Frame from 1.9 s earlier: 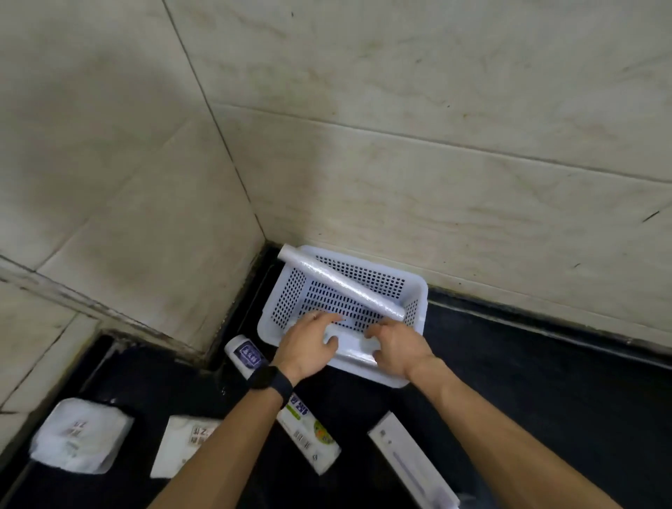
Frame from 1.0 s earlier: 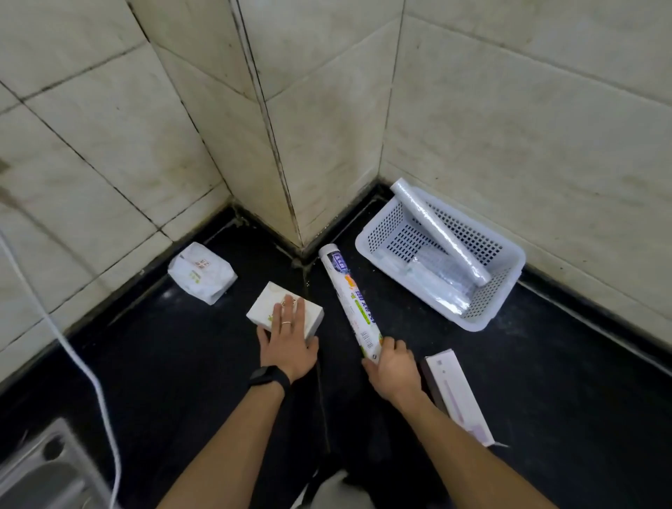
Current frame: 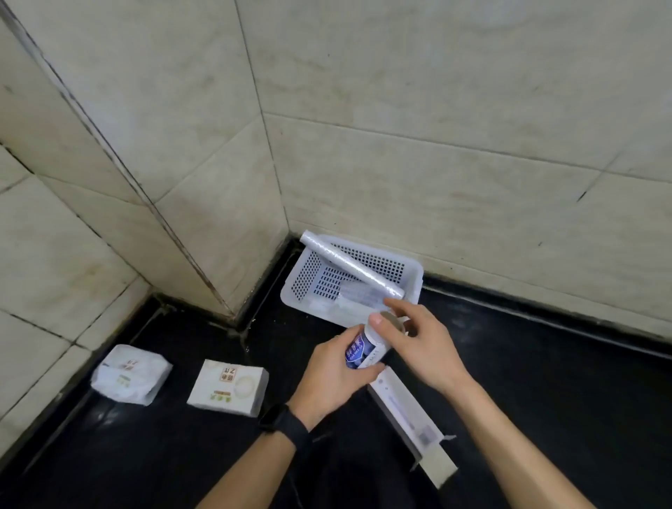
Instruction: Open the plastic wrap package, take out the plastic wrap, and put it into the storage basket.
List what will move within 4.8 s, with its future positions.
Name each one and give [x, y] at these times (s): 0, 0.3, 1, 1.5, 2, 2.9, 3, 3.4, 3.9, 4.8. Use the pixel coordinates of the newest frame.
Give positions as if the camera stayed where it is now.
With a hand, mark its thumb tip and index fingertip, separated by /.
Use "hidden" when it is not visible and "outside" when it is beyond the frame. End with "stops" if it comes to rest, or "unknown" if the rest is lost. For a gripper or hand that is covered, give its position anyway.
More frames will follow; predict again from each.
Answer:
printed plastic wrap package: [362, 352] [357, 374] [388, 438] stops
thick white plastic wrap roll: [386, 323] [391, 349] [443, 304] [315, 288] [289, 264] [335, 272] [337, 272] [346, 276] stops
clear-wrapped tissue packet: [355, 309] [355, 309] [355, 309] [355, 309] [355, 309] [336, 302] [336, 302] [336, 303] [338, 302] [352, 312]
left hand: [384, 367]/[379, 332] [386, 388]/[386, 349] [366, 333]/[341, 304] [266, 247]/[256, 255] [256, 228]/[247, 230] [304, 232]/[297, 241] [305, 232]/[299, 242] [312, 233]/[305, 245] [314, 239]/[303, 238] [306, 263]/[298, 242]
right hand: [374, 317]/[377, 303] [380, 339]/[402, 359] [535, 321]/[513, 341] [388, 279]/[384, 274] [354, 286]/[361, 280] [353, 309]/[357, 313] [354, 308]/[357, 310] [354, 309]/[356, 317] [346, 309]/[345, 317] [351, 312]/[357, 321]

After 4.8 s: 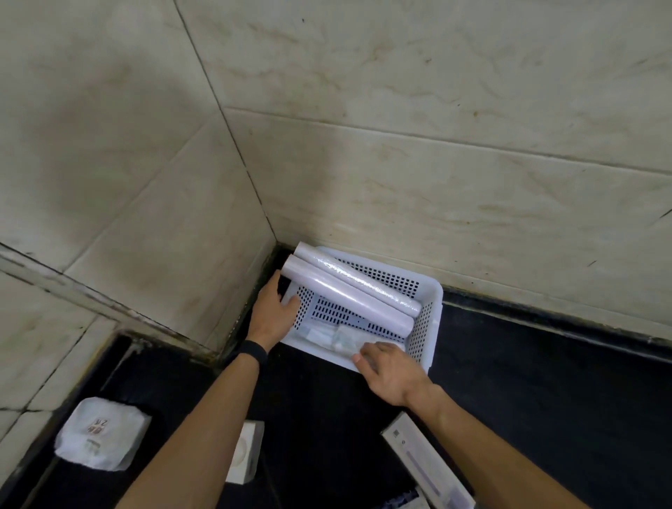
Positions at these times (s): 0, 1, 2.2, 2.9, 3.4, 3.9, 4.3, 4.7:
small white printed box: [245, 451] [245, 451] [134, 376] [140, 366] [163, 374] stops
soft white tissue pack: [101, 433] [101, 433] [89, 439] [73, 383] [119, 362] stops
left hand: [297, 293]/[286, 266] outside [107, 461]/[99, 431] [95, 412]/[84, 380] [155, 389]/[137, 357] [264, 417]/[244, 375] [340, 366]/[331, 335] [352, 330]/[340, 317]
right hand: [356, 354]/[363, 356] outside/[227, 459] [130, 415]/[125, 368] [149, 410]/[133, 367] [271, 463]/[276, 413] [315, 454]/[317, 417] [416, 375]/[420, 351] [409, 338]/[402, 313]

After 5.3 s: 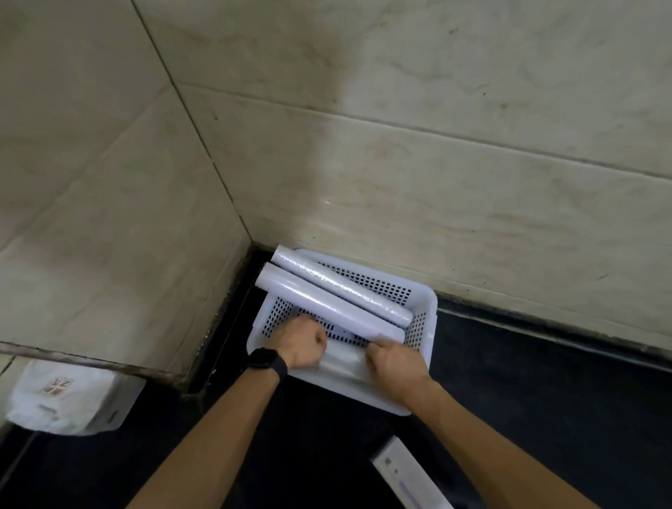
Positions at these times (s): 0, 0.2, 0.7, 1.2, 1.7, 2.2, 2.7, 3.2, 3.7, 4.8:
thick white plastic wrap roll: [331, 305] [331, 305] [331, 305] [331, 305] [331, 305] [331, 305] [331, 305] [331, 305] [325, 301] [367, 255]
clear-wrapped tissue packet: [344, 359] [343, 360] [342, 342] [305, 339] [310, 355] [330, 360] [325, 359] [329, 359] [305, 350] [305, 350]
clear-wrapped tissue packet: hidden [314, 350] [294, 326] [245, 330] [281, 339] [333, 344] [326, 346] [330, 346] [308, 338] [308, 338]
left hand: [321, 343]/[326, 344] [307, 351]/[311, 328] [275, 328]/[274, 322] [236, 343]/[230, 337] [258, 346]/[269, 335] [317, 345]/[322, 339] [299, 344]/[313, 324] [301, 347]/[320, 327] [279, 326]/[261, 292] [284, 247]/[281, 249]
right hand: [374, 359]/[374, 356] [376, 365]/[372, 345] [371, 356]/[364, 329] [322, 362]/[319, 342] [324, 352]/[325, 336] [355, 349]/[359, 345] [343, 358]/[351, 364] [342, 367]/[352, 371] [363, 331]/[369, 305] [395, 312]/[405, 281]

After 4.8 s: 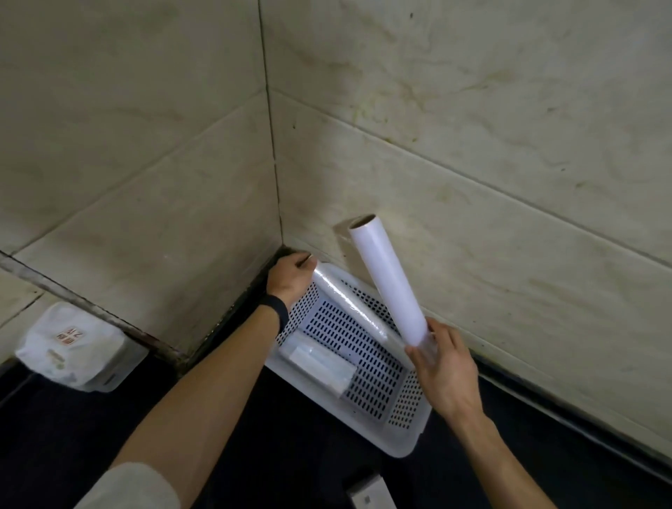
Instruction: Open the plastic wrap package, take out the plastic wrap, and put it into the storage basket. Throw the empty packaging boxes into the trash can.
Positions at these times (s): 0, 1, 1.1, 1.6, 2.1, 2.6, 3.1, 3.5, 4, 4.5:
thick white plastic wrap roll: [394, 285] [363, 303] [363, 303] [350, 297] [341, 290] [343, 294] [345, 302] stops
thin shiny plastic wrap roll: [359, 312] [349, 319] [349, 317] [333, 310] [328, 305] [329, 312] stops
long white tissue box: [373, 494] [373, 494] [373, 494] [373, 494] [373, 494] [373, 494] [373, 494] outside outside outside
left hand: [314, 258]/[310, 258] [300, 271]/[306, 267] [297, 271]/[301, 266] [288, 266]/[290, 262] [283, 269]/[283, 278] [285, 299]/[262, 263] outside/[284, 458] outside outside outside
right hand: [409, 349]/[425, 321] [401, 373]/[416, 339] [404, 371]/[416, 337] [387, 369]/[401, 332] [379, 361]/[397, 324] [372, 358]/[393, 326] outside/[406, 503] outside outside outside

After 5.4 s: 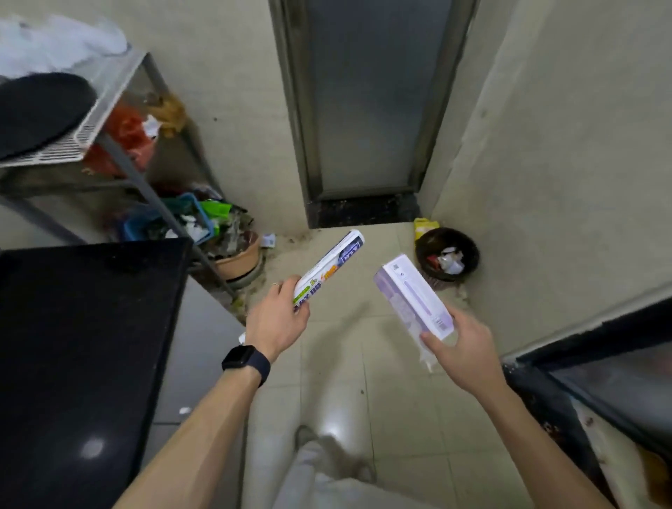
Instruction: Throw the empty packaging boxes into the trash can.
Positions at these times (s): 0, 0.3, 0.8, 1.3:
printed plastic wrap package: [310, 281] [366, 218] [424, 175] [448, 192]
long white tissue box: [416, 300] [451, 260] [477, 239] [465, 258]
left hand: [305, 300]/[300, 280] [354, 237]/[353, 222] [419, 188]/[414, 181] [441, 205]/[434, 199]
right hand: [425, 333]/[435, 309] [455, 273]/[473, 266] [478, 230]/[491, 239] [477, 232]/[487, 244]

